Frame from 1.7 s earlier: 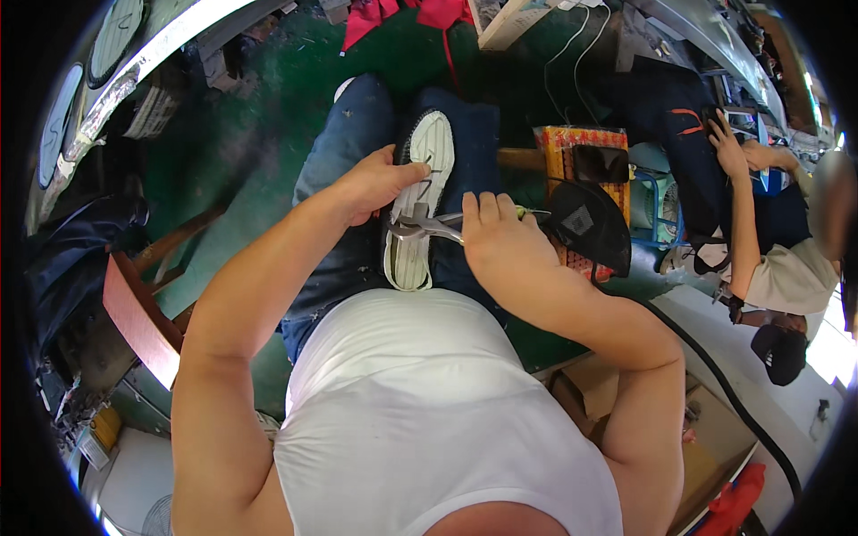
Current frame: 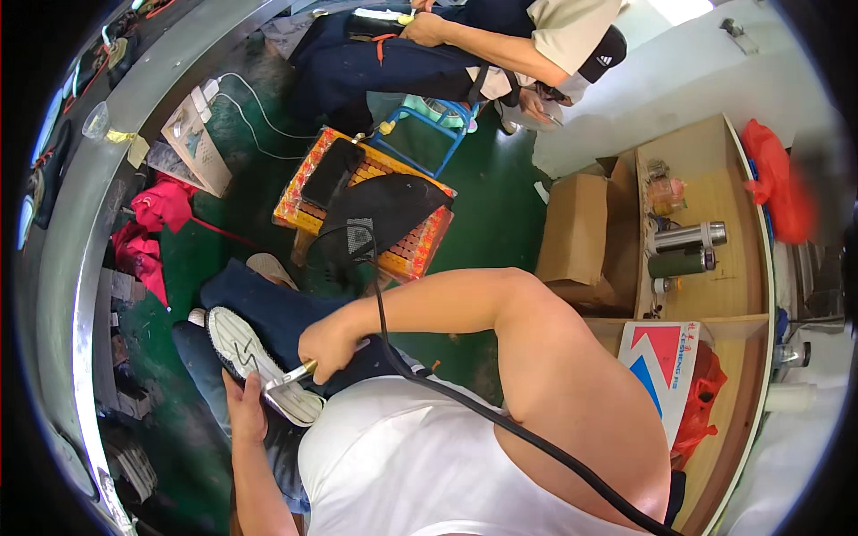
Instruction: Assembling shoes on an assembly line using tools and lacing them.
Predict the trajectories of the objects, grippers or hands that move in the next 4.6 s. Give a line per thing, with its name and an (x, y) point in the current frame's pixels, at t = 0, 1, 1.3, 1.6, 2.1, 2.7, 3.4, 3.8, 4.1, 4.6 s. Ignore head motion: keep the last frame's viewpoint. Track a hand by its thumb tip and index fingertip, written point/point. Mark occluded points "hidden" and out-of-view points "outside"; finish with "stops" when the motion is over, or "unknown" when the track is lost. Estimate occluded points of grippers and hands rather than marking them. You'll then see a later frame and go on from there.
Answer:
black shoe with orange laces: (257, 364) (266, 352) (268, 355) (266, 359) (268, 363) (240, 378) (259, 366) (248, 370) (242, 378) (223, 388)
metal lasting pliers with yellow handles: (295, 374) (323, 375) (288, 358) (283, 385) (258, 349) (264, 328) (128, 303) (66, 284) stops
left hand: (252, 375)/(238, 351) (294, 390)/(246, 369) (295, 385)/(248, 371) (308, 395)/(249, 374) (235, 354)/(238, 353) (173, 384)/(193, 345) (212, 364)/(234, 340) (209, 375)/(213, 367) (227, 388)/(221, 384) (187, 398)/(192, 388)
right hand: (325, 383)/(332, 373) (352, 374)/(361, 362) (329, 365)/(341, 357) (305, 383)/(323, 364) (284, 351)/(304, 349) (277, 310)/(290, 326) (86, 236)/(87, 213) (150, 311)/(158, 301) (251, 340)/(271, 367) (212, 352)/(209, 353)

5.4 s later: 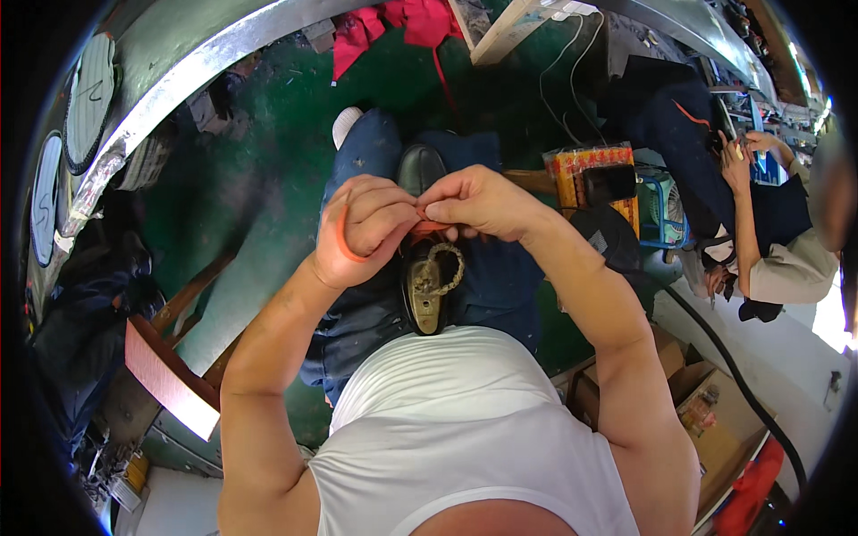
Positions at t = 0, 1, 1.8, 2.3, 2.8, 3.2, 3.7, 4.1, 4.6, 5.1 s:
black shoe with orange laces: (426, 241) (431, 235) (434, 225) (433, 233) (428, 225) (313, 181) outside outside hidden hidden
black shoe with orange laces: (90, 100) (90, 100) (90, 100) (90, 100) (90, 100) (90, 100) (90, 100) (90, 100) (98, 93) (285, 160)
metal lasting pliers with yellow handles: outside outside outside outside outside outside outside outside (476, 35) (508, 170)
left hand: (413, 216)/(412, 211) (364, 196)/(360, 229) (425, 238)/(437, 221) (400, 234)/(409, 230) (441, 287)/(413, 233) (290, 265)/(282, 164) unknown
right hand: (431, 212)/(416, 213) (506, 160)/(495, 174) (427, 239)/(432, 248) (458, 239)/(455, 236) (479, 210)/(478, 188) (481, 104)/(497, 73) outside (412, 12)/outside (487, 104)/(479, 64) (450, 184)/(450, 165)

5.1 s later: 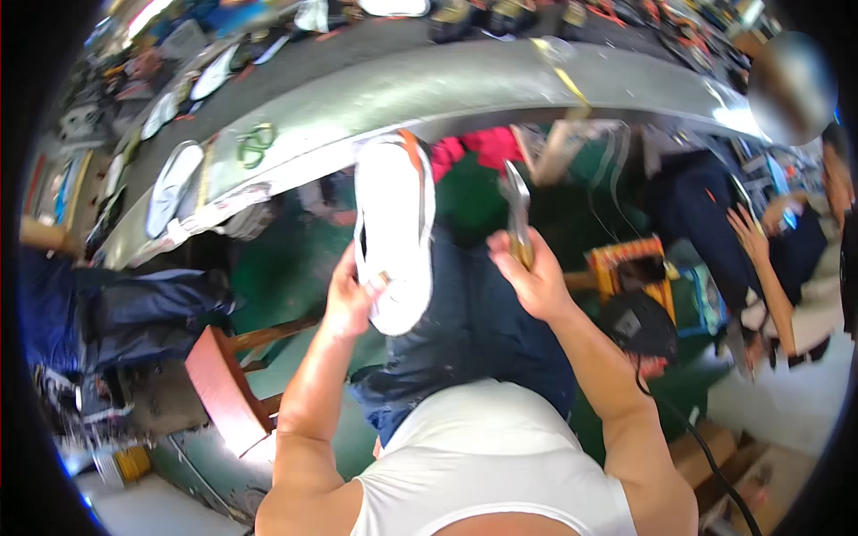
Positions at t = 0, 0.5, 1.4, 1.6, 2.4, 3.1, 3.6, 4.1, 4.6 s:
black shoe with orange laces: (394, 230) (475, 309) (492, 288) (490, 297) (484, 313) (486, 309) (487, 304) (491, 313) (502, 306)
metal lasting pliers with yellow handles: (519, 225) (509, 273) (564, 252) (560, 298) (520, 293) (536, 293) (530, 266) (529, 283) (524, 328)
left hand: (384, 282)/(377, 237) (479, 300)/(462, 257) (501, 282)/(488, 229) (496, 264)/(485, 216) (474, 266)/(477, 243) (482, 253)/(485, 238) (478, 289)/(475, 265) (468, 331)/(480, 281) (496, 351)/(473, 302)
right hand: (499, 255)/(500, 244) (497, 302)/(500, 277) (550, 275)/(549, 275) (551, 324)/(546, 321) (519, 311)/(525, 319) (534, 315)/(541, 324) (506, 289)/(526, 287) (521, 313)/(530, 299) (545, 339)/(536, 312)

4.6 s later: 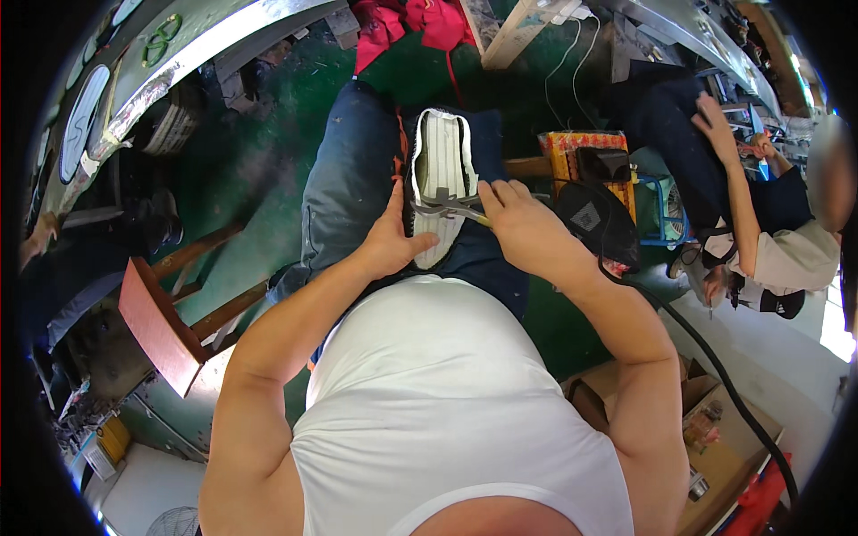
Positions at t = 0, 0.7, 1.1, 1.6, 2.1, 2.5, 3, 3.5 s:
black shoe with orange laces: (440, 185) (440, 173) (441, 174) (447, 171) (445, 173) (439, 181) (434, 148) (428, 180)
metal lasting pliers with yellow handles: (466, 209) (461, 222) (482, 194) (475, 165) (461, 142) (464, 157) (507, 200) (499, 202)
left hand: (433, 238)/(405, 181) (395, 175)/(397, 165) (404, 176)/(399, 161) (429, 181)/(420, 147) (438, 190)/(440, 151) (423, 202)/(400, 161) (397, 204)/(386, 138) (424, 191)/(420, 146)
right hand: (492, 224)/(481, 190) (478, 247)/(482, 233) (504, 221)/(495, 185) (484, 175)/(491, 167) (467, 156)/(482, 158) (473, 176)/(484, 189) (512, 209)/(495, 221) (498, 234)/(496, 231)

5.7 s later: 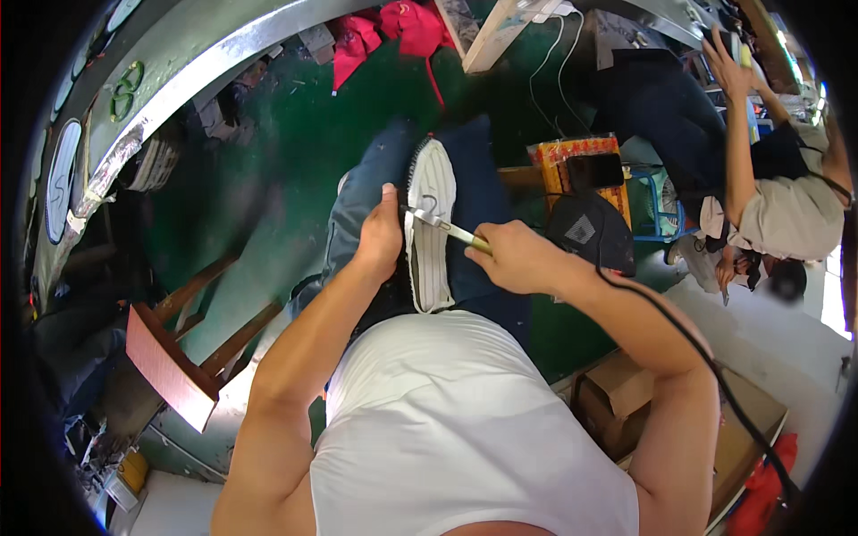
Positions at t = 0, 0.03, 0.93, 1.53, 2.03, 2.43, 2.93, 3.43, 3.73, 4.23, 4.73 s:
black shoe with orange laces: (429, 222) (426, 222) (431, 218) (431, 221) (426, 219) (431, 223) (433, 220) (432, 217) (439, 220) (432, 217) (416, 210)
metal lasting pliers with yellow handles: (456, 232) (452, 233) (489, 235) (451, 170) (486, 218) (462, 247) (459, 250) (465, 278) (480, 285) (450, 252) (493, 146)
left hand: (389, 185)/(414, 200) (385, 186)/(414, 200) (421, 190)/(427, 179) (426, 194)/(421, 185) (430, 193)/(425, 186) (433, 198)/(428, 190) (422, 215)/(428, 180) (431, 213)/(417, 182) (433, 241)/(401, 193) (433, 267)/(397, 205) (402, 166)/(422, 181)
right hand: (468, 255)/(485, 255) (463, 258)/(480, 259) (501, 257)/(492, 265) (466, 193)/(487, 206) (493, 238)/(495, 239) (489, 263)/(481, 225) (466, 265)/(473, 256) (487, 287)/(492, 277) (489, 298)/(496, 305) (462, 266)/(475, 262) (491, 181)/(488, 183)

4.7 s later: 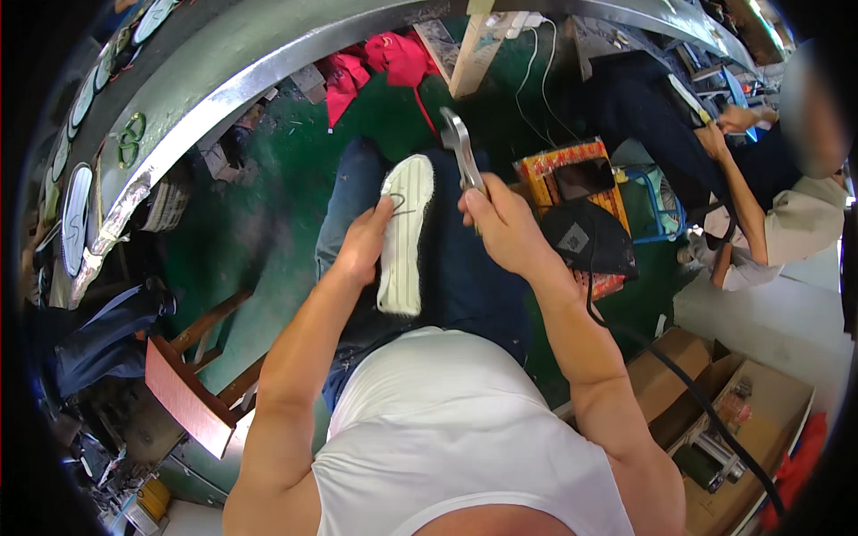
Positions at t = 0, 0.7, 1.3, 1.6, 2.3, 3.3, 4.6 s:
black shoe with orange laces: (405, 234) (403, 240) (395, 236) (391, 235) (390, 244) (393, 238) (402, 223)
metal lasting pliers with yellow handles: (466, 163) hidden hidden hidden hidden hidden outside
left hand: (386, 194)/(410, 205) (363, 197)/(397, 202) (391, 231)/(392, 224) (321, 194)/(336, 208) (388, 236)/(406, 218) (352, 244)/(346, 256) (427, 284)/(381, 228)
right hand: (468, 199)/(467, 200) (393, 16)/outside (409, 231)/(424, 218) (467, 237)/(465, 210) (401, 158)/(388, 168) (466, 239)/(469, 237) (437, 215)/(440, 192)

